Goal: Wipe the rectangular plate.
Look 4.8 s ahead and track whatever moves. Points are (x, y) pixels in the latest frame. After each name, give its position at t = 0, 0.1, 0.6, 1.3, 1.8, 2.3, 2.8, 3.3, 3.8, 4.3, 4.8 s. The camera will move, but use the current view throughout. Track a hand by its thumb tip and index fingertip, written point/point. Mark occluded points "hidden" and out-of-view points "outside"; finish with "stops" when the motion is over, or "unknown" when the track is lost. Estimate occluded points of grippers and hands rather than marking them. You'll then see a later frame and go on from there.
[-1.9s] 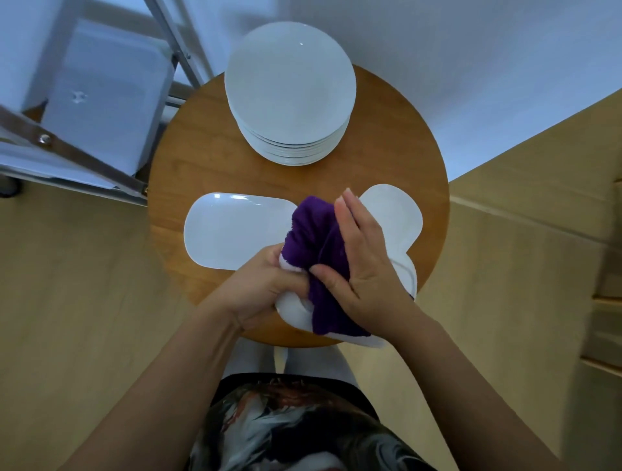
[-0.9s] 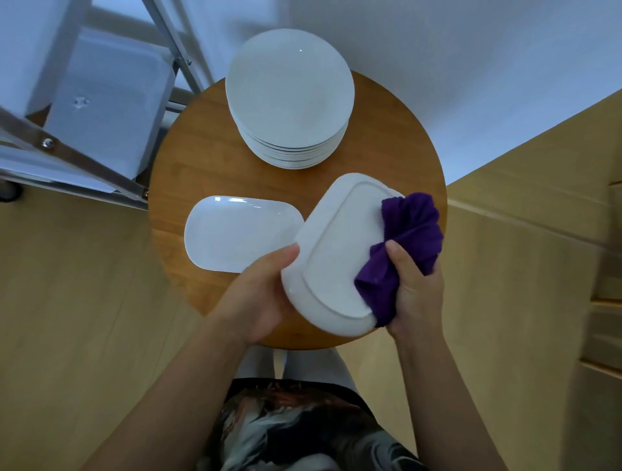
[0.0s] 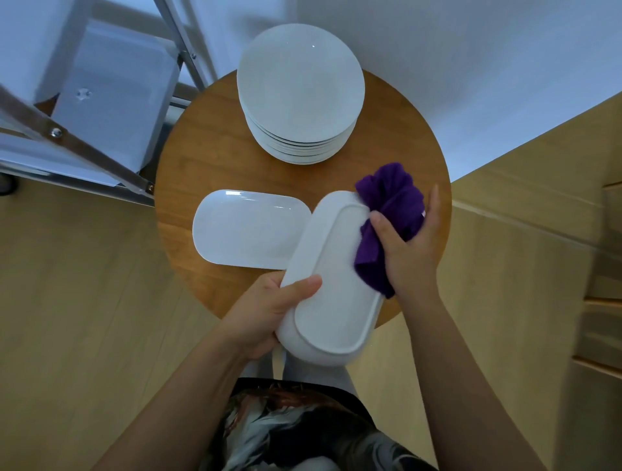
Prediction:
purple cloth: (389, 218) (359, 210) (318, 293) (311, 300) (315, 264) (348, 258) (389, 254) (407, 252) (381, 242) (350, 228) (425, 190)
white rectangular plate: (332, 278) (327, 266) (298, 224) (268, 237) (263, 235) (260, 234) (245, 229) stops
white rectangular plate: (378, 229) (378, 229) (378, 229) (378, 229) (378, 229) (378, 229) (378, 227) (379, 228) (385, 227) (392, 221) (383, 219)
left hand: (320, 277)/(335, 273) (316, 265)/(331, 262) (290, 247)/(298, 249) (213, 242)/(196, 223) (206, 232)/(194, 221) (206, 228)/(187, 219) (339, 264)/(335, 274) (336, 249)/(336, 260) (337, 218)/(354, 230) (320, 202)/(344, 210) (313, 192)/(334, 203)
right hand: (370, 210)/(415, 184) (343, 209)/(378, 171) (321, 286)/(328, 267) (305, 253)/(306, 248) (304, 241)/(333, 243) (360, 242)/(374, 249) (399, 237)/(410, 240) (414, 234)/(425, 236) (381, 264)/(387, 229) (340, 226)/(347, 197) (416, 180)/(442, 149)

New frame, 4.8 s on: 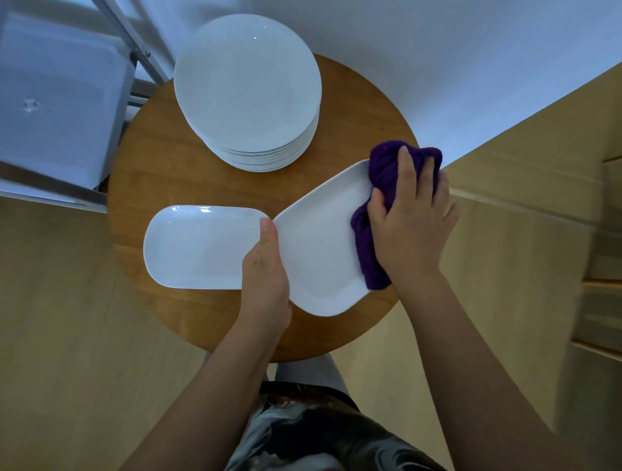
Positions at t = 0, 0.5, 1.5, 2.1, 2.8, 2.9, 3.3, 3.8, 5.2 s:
purple cloth: (389, 199) (320, 240) (299, 258) (376, 294) (365, 226) (293, 212) (334, 217) (386, 244) (406, 170)
white rectangular plate: (340, 238) (359, 222) (345, 231) (350, 218) (309, 261) (303, 286) (288, 269) (304, 237) (312, 221)
left hand: (260, 212)/(287, 222) (272, 199)/(302, 218) (260, 198)/(291, 216) (267, 198)/(253, 196) (294, 252)/(286, 214) (303, 255)/(305, 225) (264, 287)/(277, 229) (266, 261)/(264, 207) (307, 249)/(348, 220)
right hand: (378, 190)/(406, 153) (307, 266)/(314, 233) (276, 279)/(286, 235) (366, 250)/(382, 207) (346, 232)/(364, 189) (273, 242)/(300, 174) (304, 217)/(330, 171) (367, 228)/(391, 212) (373, 113)/outside

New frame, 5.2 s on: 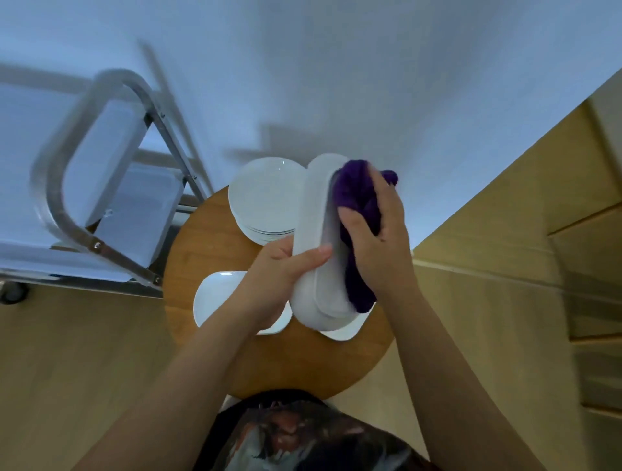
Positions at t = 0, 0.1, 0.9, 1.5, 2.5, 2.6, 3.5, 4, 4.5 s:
purple cloth: (358, 218) (317, 196) (279, 251) (353, 275) (234, 277) (251, 287) (296, 335) (302, 331) (361, 323)
white rectangular plate: (326, 243) (316, 231) (256, 207) (272, 240) (264, 244) (253, 246) (247, 306) (247, 304) (236, 306)
white rectangular plate: (347, 326) (347, 326) (347, 326) (347, 326) (347, 326) (347, 326) (347, 326) (347, 326) (340, 286)
left hand: (326, 245)/(340, 238) (307, 222)/(324, 218) (264, 196)/(263, 198) (183, 180)/(191, 177) (169, 210)/(216, 211) (163, 215)/(213, 217) (198, 287)/(198, 294) (203, 306)/(193, 295) (322, 321)/(316, 322)
right hand: (343, 201)/(365, 155) (308, 204)/(317, 160) (238, 285)/(279, 217) (328, 246)/(338, 199) (215, 298)/(213, 272) (233, 293)/(230, 277) (301, 311)/(310, 303) (308, 308)/(315, 301) (370, 301)/(372, 296)

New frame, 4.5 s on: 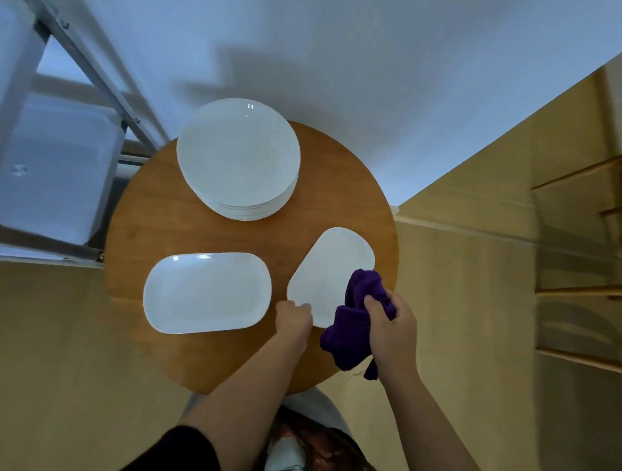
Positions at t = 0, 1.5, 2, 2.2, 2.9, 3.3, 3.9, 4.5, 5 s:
purple cloth: (355, 320) (339, 297) (214, 265) (211, 230) (171, 318) (162, 346) (255, 312) (248, 336) (341, 327)
white rectangular plate: (328, 275) (323, 278) (301, 264) (261, 261) (247, 260) (251, 255) (237, 251) (279, 206) (212, 252)
left hand: (307, 307)/(299, 305) (278, 261)/(286, 263) (166, 252)/(217, 256) (104, 255)/(168, 260) (73, 261)/(140, 272) (71, 247)/(139, 263) (59, 223)/(121, 241) (113, 250)/(102, 229) (110, 316)/(124, 254)
right hand: (366, 295)/(368, 287) (327, 282)/(348, 249) (201, 280)/(215, 232) (207, 260)/(217, 214) (137, 368)/(153, 284) (168, 385)/(151, 337) (256, 351)/(252, 272) (227, 292)/(276, 224) (337, 289)/(372, 267)

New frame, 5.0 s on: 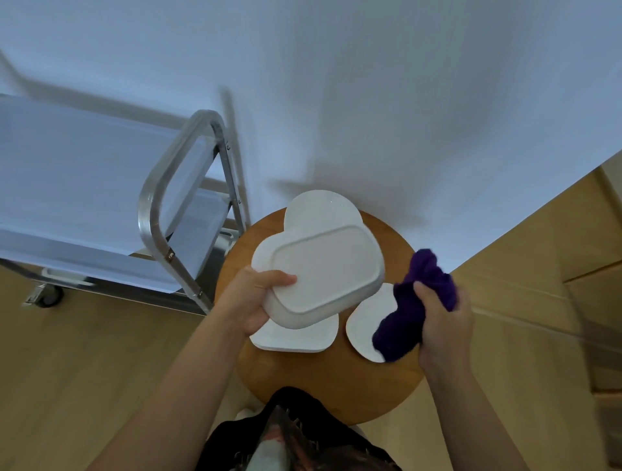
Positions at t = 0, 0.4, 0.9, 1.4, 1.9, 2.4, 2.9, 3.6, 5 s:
purple cloth: (413, 306) (330, 291) (401, 283) (402, 283) (393, 282) (374, 307) (330, 253) (355, 290) (355, 341)
white rectangular plate: (319, 274) (337, 329) (330, 288) (346, 269) (345, 291) (321, 257) (312, 239) (305, 266) (292, 303)
left hand: (299, 279)/(298, 255) (322, 308)/(331, 295) (302, 295)/(323, 264) (326, 277)/(329, 244) (350, 266)/(356, 262) (317, 229)/(325, 225) (295, 198)/(321, 215) (295, 226)/(313, 236) (240, 273)/(263, 283)
right hand: (411, 282)/(431, 270) (308, 309)/(303, 241) (379, 281)/(381, 236) (410, 249)/(421, 250) (374, 244)/(384, 235) (366, 293)/(391, 262) (311, 271)/(324, 231) (335, 304)/(367, 263) (352, 328)/(345, 317)

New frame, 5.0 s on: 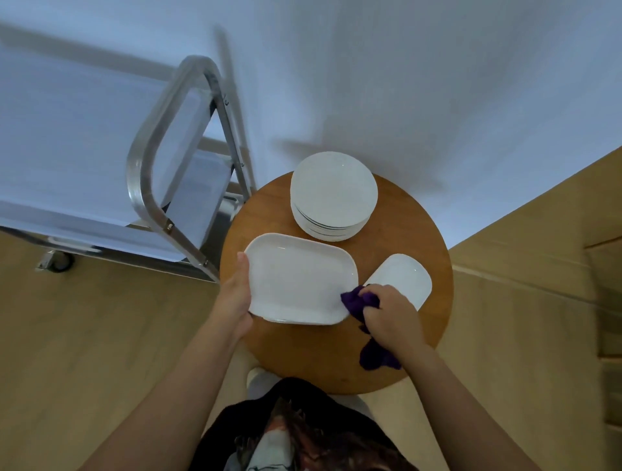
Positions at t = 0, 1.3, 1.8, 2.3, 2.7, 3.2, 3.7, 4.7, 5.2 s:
purple cloth: (367, 320) (396, 306) (424, 303) (415, 279) (371, 285) (380, 268) (415, 285) (439, 273) (463, 241)
white rectangular plate: (300, 279) (292, 293) stops
white rectangular plate: (400, 284) (400, 284) (392, 289) (403, 274) (408, 270) (394, 258) (384, 255) (402, 240) (408, 248)
left hand: (242, 249)/(268, 258) (349, 300)/(345, 286) (372, 308)/(364, 310) (368, 257)/(376, 266) (347, 249)/(358, 243) (327, 226)/(347, 235) (323, 212)/(338, 218) (361, 192)/(381, 208) (378, 198)/(398, 211)
right hand: (364, 307)/(357, 294) (395, 302)/(400, 279) (420, 302)/(428, 279) (409, 296)/(416, 257) (355, 255)/(347, 229) (372, 214)/(397, 188) (438, 244)/(469, 239) (424, 237)/(475, 207) (445, 203)/(492, 162)

